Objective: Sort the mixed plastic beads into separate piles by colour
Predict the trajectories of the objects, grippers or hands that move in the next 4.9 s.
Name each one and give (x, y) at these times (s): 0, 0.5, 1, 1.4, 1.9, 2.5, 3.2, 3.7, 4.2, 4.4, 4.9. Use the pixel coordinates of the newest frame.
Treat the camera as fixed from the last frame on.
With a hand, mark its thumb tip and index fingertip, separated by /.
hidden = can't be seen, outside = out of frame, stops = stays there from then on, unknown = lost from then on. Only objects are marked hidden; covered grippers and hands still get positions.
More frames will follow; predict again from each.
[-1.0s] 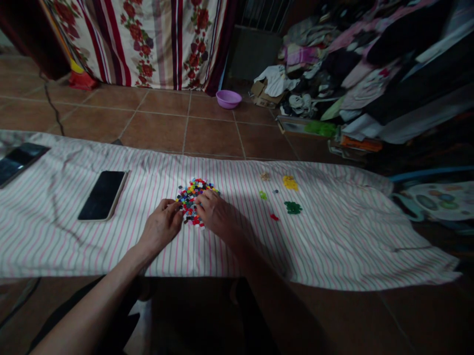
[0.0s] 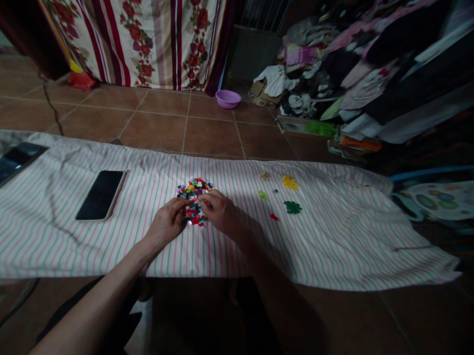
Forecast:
lime green bead: (202, 201) (211, 204) (215, 204) (225, 202) (261, 195) stops
right hand: (204, 203)/(197, 202) (214, 207)/(210, 206) (216, 206)/(211, 203) (226, 204)/(222, 202) (265, 197)/(259, 194) (269, 197)/(262, 194) (262, 199)/(257, 190) (258, 196)/(253, 190) (269, 190)/(263, 187) (244, 198)/(239, 196) (207, 212)/(204, 209)

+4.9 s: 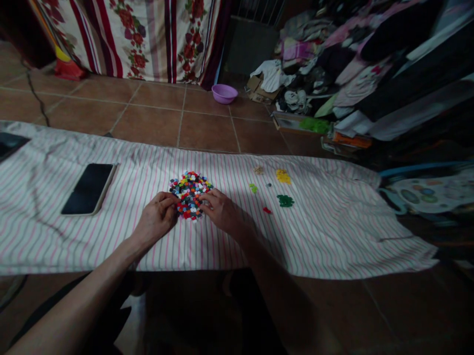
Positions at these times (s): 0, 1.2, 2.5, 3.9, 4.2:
right hand: (201, 205)/(198, 203) (208, 206)/(204, 206) (276, 185)/(268, 177) (274, 191)/(269, 190) (271, 190)/(269, 189)

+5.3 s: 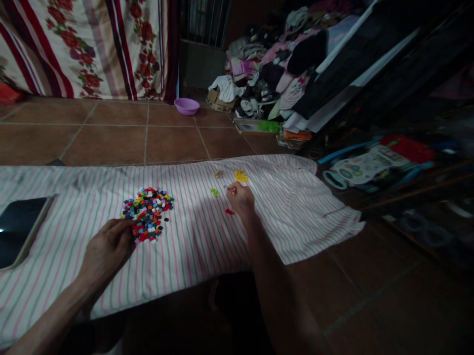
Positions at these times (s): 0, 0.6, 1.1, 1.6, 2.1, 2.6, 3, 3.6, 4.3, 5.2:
right hand: (231, 192)/(228, 190) (235, 189)/(232, 189) (261, 187)/(255, 186) (228, 188)/(226, 183) (232, 187)/(230, 186) (231, 189)/(228, 187) (236, 184)/(234, 184) (235, 183)/(235, 184) (207, 175)/(205, 174) (203, 174)/(199, 172)

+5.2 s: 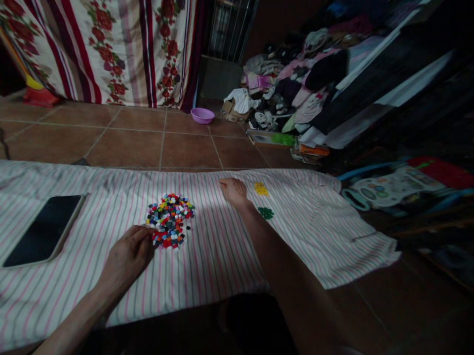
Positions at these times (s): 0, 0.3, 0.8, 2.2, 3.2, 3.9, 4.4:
left hand: (150, 236)/(156, 235) (149, 236)/(157, 235) (148, 236)/(157, 235) (152, 232)/(158, 231) (172, 225)/(172, 219) (174, 222)/(174, 223) (172, 224)/(172, 230)
right hand: (223, 185)/(218, 182) (226, 181)/(223, 185) (221, 193)/(218, 190) (190, 222)/(186, 220) (181, 221)/(177, 219) (175, 221)/(177, 220) (176, 221)/(175, 222)

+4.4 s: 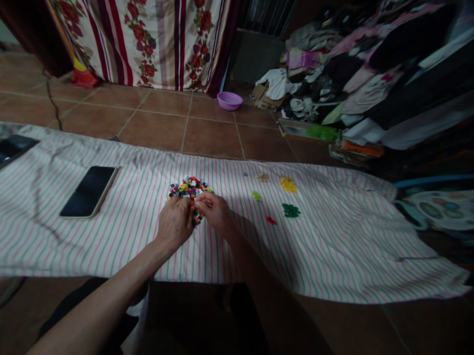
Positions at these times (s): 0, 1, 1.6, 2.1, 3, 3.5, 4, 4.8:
right hand: (196, 203)/(195, 204) (197, 196)/(197, 198) (199, 190)/(197, 196) (199, 193)/(196, 199) (220, 189)/(217, 189) (241, 182)/(240, 179) (250, 179)/(247, 173) (248, 177)/(239, 172)

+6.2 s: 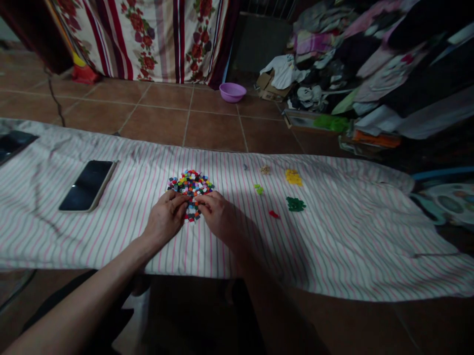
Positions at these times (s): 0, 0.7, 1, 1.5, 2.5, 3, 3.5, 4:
left hand: (185, 202)/(191, 198) (175, 211)/(184, 207) (169, 216)/(179, 214) (169, 228)/(182, 222) (166, 241)/(178, 234) (171, 233)/(175, 228) (174, 231)/(177, 225) (177, 228)/(178, 224)
right hand: (201, 205)/(194, 201) (202, 205)/(195, 202) (200, 209)/(193, 208) (198, 211)/(192, 210) (202, 223)/(195, 226) (206, 217)/(201, 218) (205, 216)/(199, 217) (201, 217)/(198, 218)

